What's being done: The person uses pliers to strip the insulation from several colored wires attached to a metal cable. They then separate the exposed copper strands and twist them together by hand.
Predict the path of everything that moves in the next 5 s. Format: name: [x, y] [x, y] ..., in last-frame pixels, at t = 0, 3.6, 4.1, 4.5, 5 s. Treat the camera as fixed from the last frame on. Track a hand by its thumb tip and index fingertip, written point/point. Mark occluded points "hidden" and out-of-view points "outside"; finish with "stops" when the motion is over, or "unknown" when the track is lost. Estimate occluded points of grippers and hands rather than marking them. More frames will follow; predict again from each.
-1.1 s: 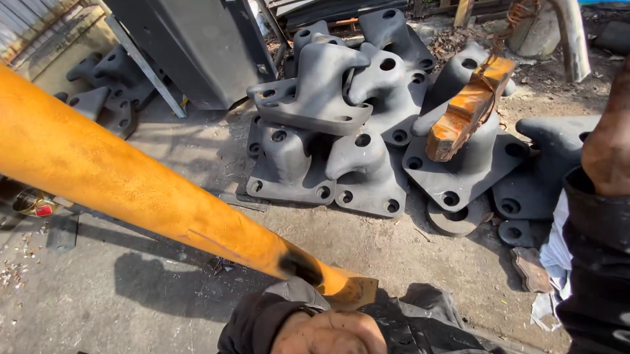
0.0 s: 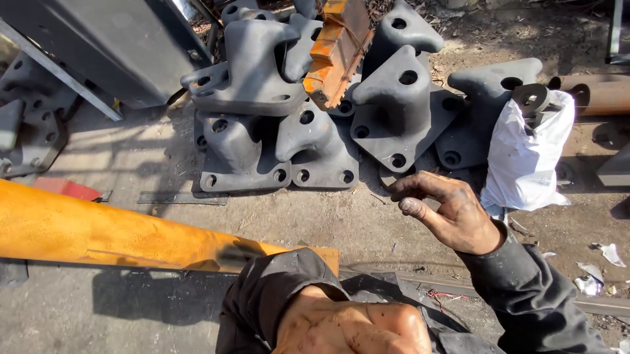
red and gray handled cutting pliers: hidden outside outside [578, 247] [450, 23]
rusty orange toothed metal block: [337, 51] hidden hidden hidden [299, 68]
right hand: [402, 200]/[394, 193] outside outside [559, 245]/[561, 228] [390, 67]/outside

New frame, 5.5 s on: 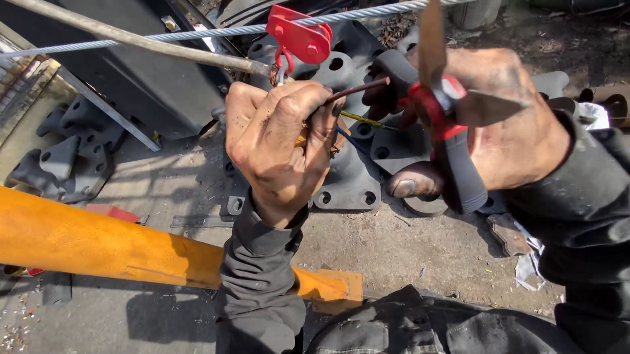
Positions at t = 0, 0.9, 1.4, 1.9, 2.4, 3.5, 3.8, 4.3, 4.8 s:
red and gray handled cutting pliers: [440, 113] [380, 97] [312, 120] [310, 120] [329, 111] [337, 129] [335, 140] [382, 117] [425, 108]
gray electrical cable with colored wires: [300, 98] [287, 109] [269, 81] [282, 76] [278, 72] [283, 61] [258, 64] [279, 58] [274, 61]
small red pulley: [298, 36] [294, 39] [301, 38] [309, 33] [309, 49] [309, 23] [305, 33] [325, 21] [335, 32]
rusty orange toothed metal block: [320, 146] [314, 163] hidden hidden hidden hidden hidden [300, 161] [282, 164]
left hand: [337, 100]/[332, 95] [318, 116]/[317, 117] [319, 130]/[318, 106] [320, 123]/[317, 89] [309, 138]/[323, 100] [329, 121]/[342, 105] [338, 113]/[338, 94] [353, 96]/[344, 101] [360, 100]/[355, 101]
right hand: [406, 188]/[397, 98] [340, 164]/[408, 59] [328, 116]/[346, 48] [356, 124]/[368, 87] [372, 121]/[397, 104] [389, 135]/[377, 86] [343, 140]/[321, 74] [361, 130]/[369, 103] [401, 136]/[396, 108]

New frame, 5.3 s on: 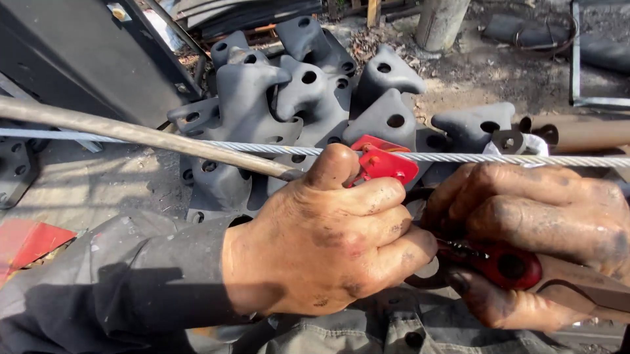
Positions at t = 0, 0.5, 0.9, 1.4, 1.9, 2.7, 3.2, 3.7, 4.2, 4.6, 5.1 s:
red and gray handled cutting pliers: [512, 267] [474, 243] [472, 236] [553, 198] [451, 189] [442, 189] [462, 174] [461, 158] [450, 181] [389, 289] [382, 320]
gray electrical cable with colored wires: [310, 181] [310, 168] [315, 172] [350, 191] [357, 174] [329, 155] [394, 155] [356, 151] [329, 162] [345, 176] [345, 194]
small red pulley: [384, 163] [376, 147] [376, 150] [291, 94] [308, 104] [306, 95] [314, 89] [307, 100] [295, 97] [293, 121] [289, 132]
left hand: [407, 238]/[409, 240] [413, 220]/[398, 227] [417, 227]/[396, 235] [363, 163]/[329, 197] [370, 171]/[369, 150] [420, 229]/[429, 228] [409, 161]/[414, 113] [379, 179]/[393, 172] [346, 141]/[352, 150] [347, 164]/[354, 159] [346, 190]/[351, 180]
right hand: [454, 281]/[457, 261] [405, 281]/[422, 211] [421, 264]/[434, 233] [512, 209]/[525, 193] [404, 189]/[401, 188] [402, 184]/[401, 180] [415, 175]/[418, 166] [413, 156]/[415, 150] [399, 183]/[406, 181] [377, 260]/[355, 256] [412, 327]/[391, 312]

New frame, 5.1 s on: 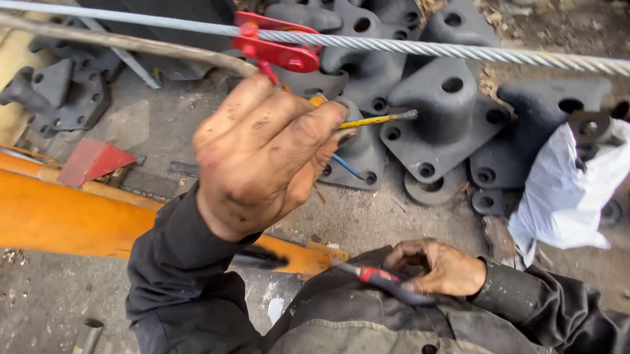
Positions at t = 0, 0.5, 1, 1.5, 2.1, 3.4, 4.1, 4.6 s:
red and gray handled cutting pliers: [379, 279] [386, 282] [504, 165] [396, 161] [363, 140] [303, 161] [307, 159] [314, 164]
gray electrical cable with colored wires: [335, 126] [318, 112] [327, 107] [315, 119] [285, 96] [278, 109] [279, 108] [280, 93]
small red pulley: [278, 43] [285, 30] [283, 21] [276, 43] [285, 38] [289, 49] [289, 53] [295, 41]
rusty orange toothed metal block: hidden hidden [332, 127] [311, 100] hidden hidden hidden hidden
left hand: [339, 124]/[341, 109] [341, 123]/[335, 88] [335, 115]/[334, 97] [317, 131]/[323, 110] [316, 137]/[321, 121] [291, 186]/[306, 123] [301, 156]/[304, 142] [320, 157]/[329, 136]
right hand: [407, 292]/[389, 275] [420, 288]/[419, 283] [483, 161]/[457, 166] [359, 199]/[390, 125] [331, 174]/[395, 98] [333, 175]/[363, 118] [349, 174]/[366, 114] [365, 147]/[369, 95]

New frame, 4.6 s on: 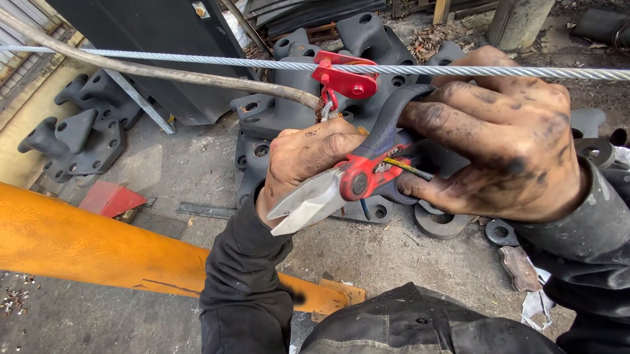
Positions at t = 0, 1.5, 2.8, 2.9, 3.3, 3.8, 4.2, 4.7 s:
red and gray handled cutting pliers: [358, 180] [375, 183] [409, 183] [367, 181] [396, 157] [420, 192] [454, 201] [489, 263]
gray electrical cable with colored wires: [330, 118] [338, 114] [328, 93] [324, 91] [329, 96] [324, 132] [332, 141] [303, 99]
small red pulley: [345, 76] [344, 74] [352, 71] [353, 68] [360, 70] [359, 114] [364, 117] [277, 48]
rusty orange toothed metal block: hidden [368, 127] [339, 189] [337, 193] hidden hidden hidden hidden
left hand: [365, 172]/[373, 153] [377, 164]/[385, 146] [380, 142]/[376, 126] [369, 140]/[379, 113] [369, 136]/[364, 122] [368, 192]/[356, 183] [381, 191]/[363, 181] [303, 110]/[303, 105]
right hand: [404, 163]/[407, 116] [426, 169]/[413, 122] [399, 162]/[393, 137] [390, 169]/[379, 141] [389, 165]/[393, 145] [383, 218]/[379, 195] [431, 222]/[427, 196] [464, 259]/[466, 255]

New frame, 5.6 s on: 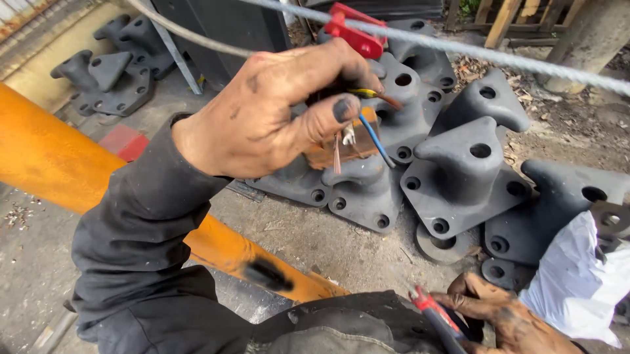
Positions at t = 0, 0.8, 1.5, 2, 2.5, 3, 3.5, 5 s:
red and gray handled cutting pliers: [435, 317] [501, 257] [460, 276] [467, 258] [441, 202] [402, 170] [387, 164] [371, 207]
gray electrical cable with colored wires: [349, 98] [344, 104] [353, 84] [359, 104] [369, 162] [351, 122] [349, 115] [349, 139]
small red pulley: [355, 32] [358, 38] [375, 43] [351, 52] [359, 101] [370, 94] [373, 98] [365, 113]
rusty orange toothed metal block: [343, 143] [364, 142] [363, 148] [371, 131] [386, 198] hidden hidden [373, 163]
left hand: [357, 113]/[374, 92] [321, 117]/[371, 88] [354, 82]/[373, 60] [367, 105]/[364, 103] [380, 167]/[390, 170] [363, 180]/[372, 169] [368, 179]/[389, 166] [358, 207]/[374, 183]
right hand: [468, 346]/[428, 303] [488, 291]/[464, 225] [449, 309]/[430, 262] [450, 283]/[437, 224] [400, 243]/[465, 161] [363, 205]/[444, 124] [365, 184]/[428, 130] [385, 191]/[406, 165]

